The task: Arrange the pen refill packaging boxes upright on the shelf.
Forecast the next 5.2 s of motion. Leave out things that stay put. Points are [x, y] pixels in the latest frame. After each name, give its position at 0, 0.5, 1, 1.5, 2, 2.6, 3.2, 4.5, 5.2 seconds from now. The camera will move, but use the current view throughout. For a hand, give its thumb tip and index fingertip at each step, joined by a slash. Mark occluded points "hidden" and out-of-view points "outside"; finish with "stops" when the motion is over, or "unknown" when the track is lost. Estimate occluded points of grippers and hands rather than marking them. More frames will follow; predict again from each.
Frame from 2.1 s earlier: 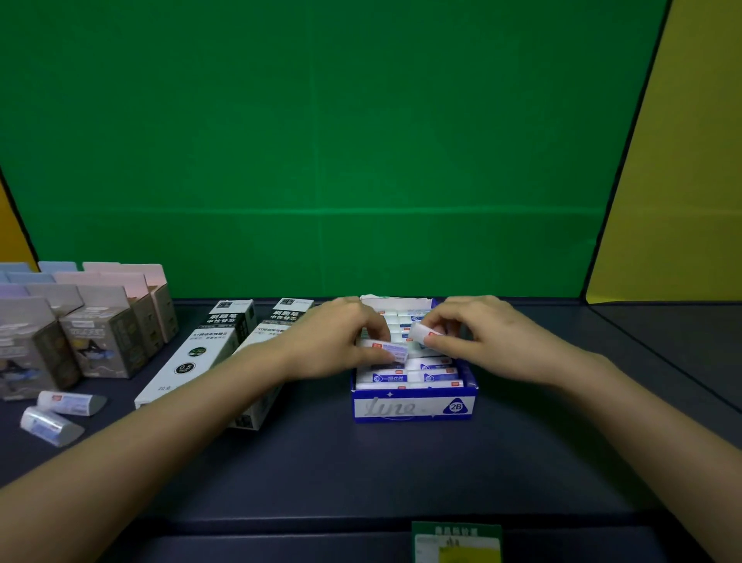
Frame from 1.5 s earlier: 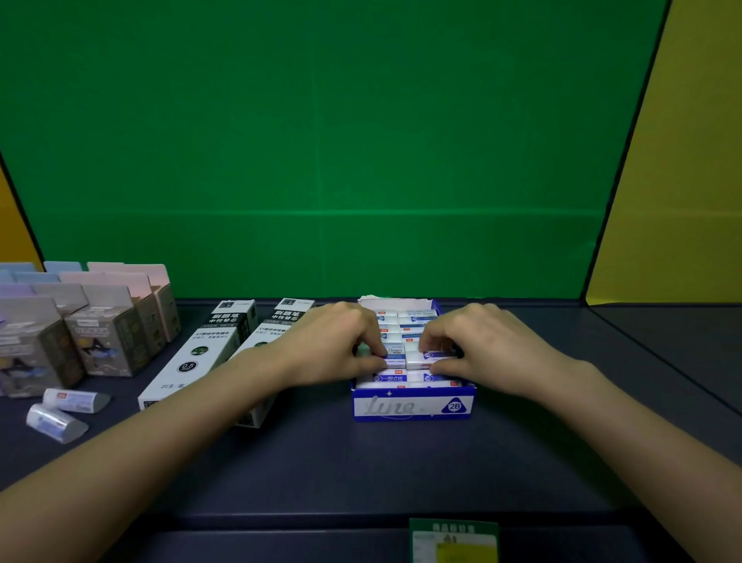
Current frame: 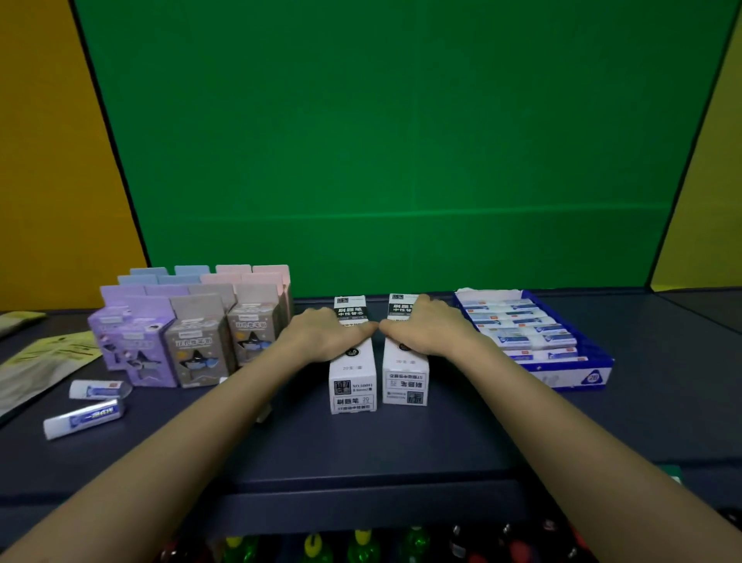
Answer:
white pen refill box: [352, 358] [349, 329] [227, 331] outside hidden outside outside outside outside
white pen refill box: [405, 354] [416, 330] [354, 299] outside outside outside outside outside outside
left hand: [377, 320]/[335, 337] [376, 292]/[349, 309] [274, 306]/[264, 292] outside unknown
right hand: [374, 321]/[415, 307] [391, 298]/[418, 321] [326, 286]/[316, 293] outside outside outside outside outside outside

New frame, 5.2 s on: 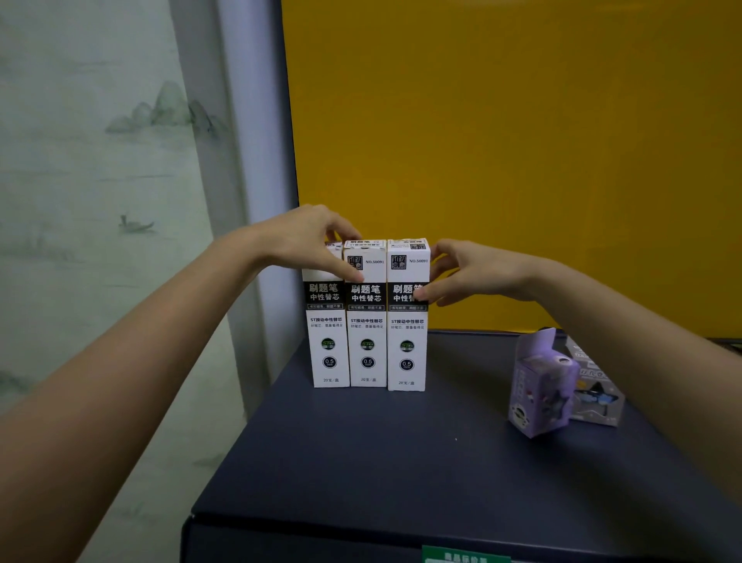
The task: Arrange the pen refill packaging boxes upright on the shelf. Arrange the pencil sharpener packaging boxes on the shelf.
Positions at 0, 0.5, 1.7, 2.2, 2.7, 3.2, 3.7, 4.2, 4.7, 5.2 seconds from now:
purple pencil sharpener box: [541, 389] [541, 389] [542, 374] outside outside outside outside outside outside outside
brown pencil sharpener box: [597, 391] [597, 391] [604, 370] outside outside outside outside outside outside outside
left hand: [367, 272]/[368, 251] [376, 279]/[366, 244] [560, 396]/[535, 355] outside outside outside outside outside outside outside
right hand: [416, 296]/[418, 270] [419, 292]/[422, 265] [612, 380]/[601, 331] outside unknown

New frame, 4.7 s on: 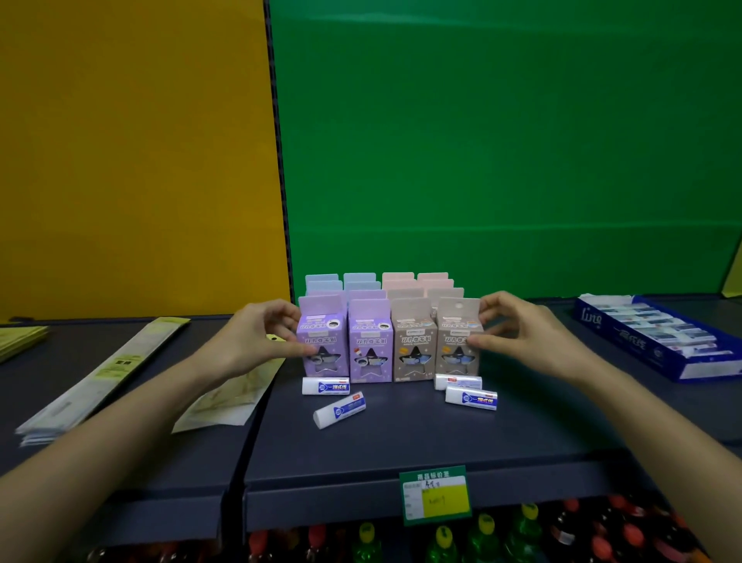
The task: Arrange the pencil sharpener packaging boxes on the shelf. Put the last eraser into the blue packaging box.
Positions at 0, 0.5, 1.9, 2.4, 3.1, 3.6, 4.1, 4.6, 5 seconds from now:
white eraser with blue label: [326, 385] [326, 385] [347, 393] [388, 386] [648, 340] [656, 322] [639, 334] [639, 337] [651, 333]
white eraser with blue label: [340, 410] [340, 410] [354, 401] [400, 392] [683, 345] [682, 330] [676, 348] [681, 345] [700, 344]
white eraser with blue label: [458, 382] [458, 382] [441, 385] [531, 382] outside outside [720, 338] [716, 343] [725, 343]
white eraser with blue label: [471, 398] [471, 398] [457, 389] [554, 389] outside outside [732, 323] [722, 333] [727, 329]
left hand: [321, 353]/[311, 326] [324, 353]/[311, 328] [354, 402]/[342, 402] [406, 398]/[397, 406] [700, 352]/[666, 343] [695, 335]/[662, 326] [683, 344]/[662, 332] [680, 345]/[664, 341] [717, 342]/[664, 340]
right hand: [465, 342]/[468, 313] [461, 337]/[465, 314] [444, 394]/[461, 393] [538, 395]/[535, 392] outside outside/[732, 322] [724, 341]/[706, 327] [720, 341]/[702, 337] [720, 342]/[701, 335]

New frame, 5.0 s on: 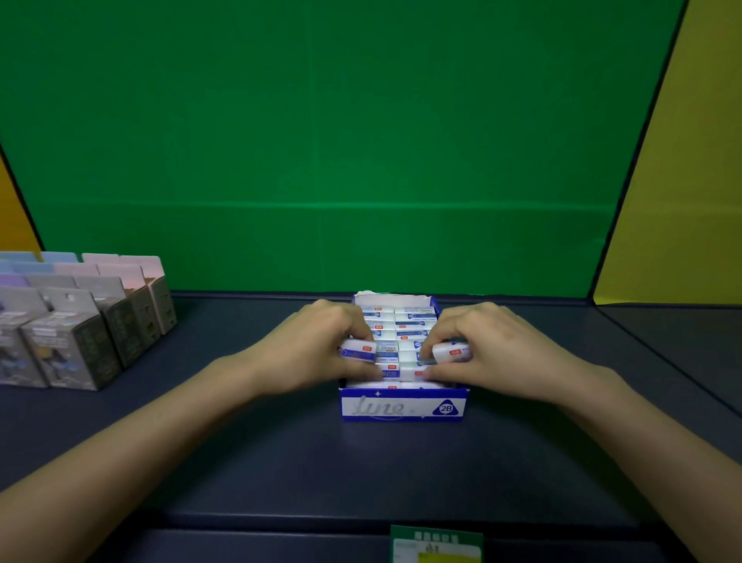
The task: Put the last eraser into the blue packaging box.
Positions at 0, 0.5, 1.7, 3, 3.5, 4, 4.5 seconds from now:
white eraser with blue label: [358, 349] [369, 328] [381, 378] stops
white eraser with blue label: [451, 352] [433, 350] [418, 379] [427, 379] [426, 379] [427, 379] [438, 380]
left hand: [390, 371]/[364, 360] [376, 341]/[362, 344] [383, 385]/[381, 374] [375, 363]/[377, 363] [376, 360]/[377, 361] [367, 365]/[381, 364] [304, 361]/[315, 349]
right hand: [418, 370]/[417, 357] [417, 351]/[397, 328] [419, 386]/[409, 374] [426, 380]/[416, 366] [425, 380]/[415, 367] [425, 375]/[412, 363] [411, 344]/[395, 347]

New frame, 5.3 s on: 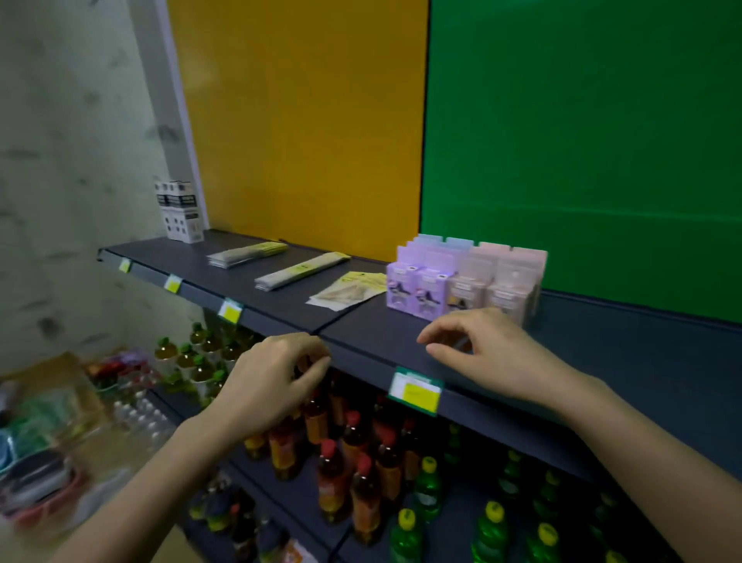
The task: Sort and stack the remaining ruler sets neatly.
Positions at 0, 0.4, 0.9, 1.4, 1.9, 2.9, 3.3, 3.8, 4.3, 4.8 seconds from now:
ruler set packet with yellow header: [352, 289] [352, 289] [343, 287] [360, 291] [357, 299] [351, 277] [349, 275] [283, 250] [241, 239] [241, 241]
ruler set packet with yellow header: hidden [335, 289] [335, 289] [339, 294] [337, 293] [338, 288] [321, 263] [240, 230] [233, 243] [227, 246]
left hand: [333, 354]/[333, 359] [284, 308]/[287, 314] [318, 270]/[320, 274] [333, 280]/[336, 281] [333, 286]/[344, 273] [337, 300]/[349, 273] [324, 260]/[330, 255] [245, 228]/[244, 226] [234, 236]/[238, 238] [232, 239]/[231, 248]
right hand: [425, 344]/[414, 343] [333, 303]/[332, 302] [332, 276]/[358, 287] [335, 285]/[371, 276] [332, 286]/[376, 276] [347, 266]/[368, 241] [348, 256]/[374, 235] [284, 239]/[298, 231] [248, 231]/[256, 231] [250, 234]/[260, 233]

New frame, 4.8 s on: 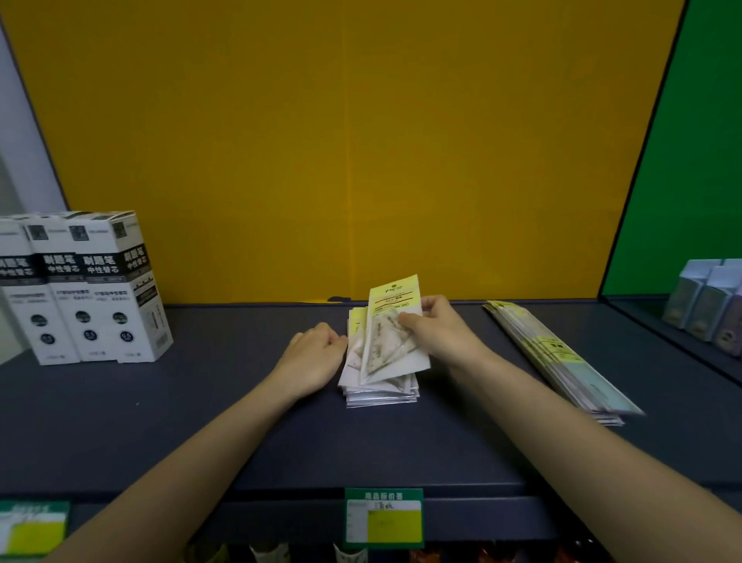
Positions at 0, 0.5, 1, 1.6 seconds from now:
ruler set packet with yellow header: [393, 330] [383, 346] stops
left hand: [342, 329]/[338, 346] [349, 329]/[361, 342] [359, 327]/[348, 323] [374, 311]/[385, 293]
right hand: [400, 311]/[411, 304] [403, 324]/[405, 320] [397, 315]/[386, 325] [454, 317]/[446, 297]

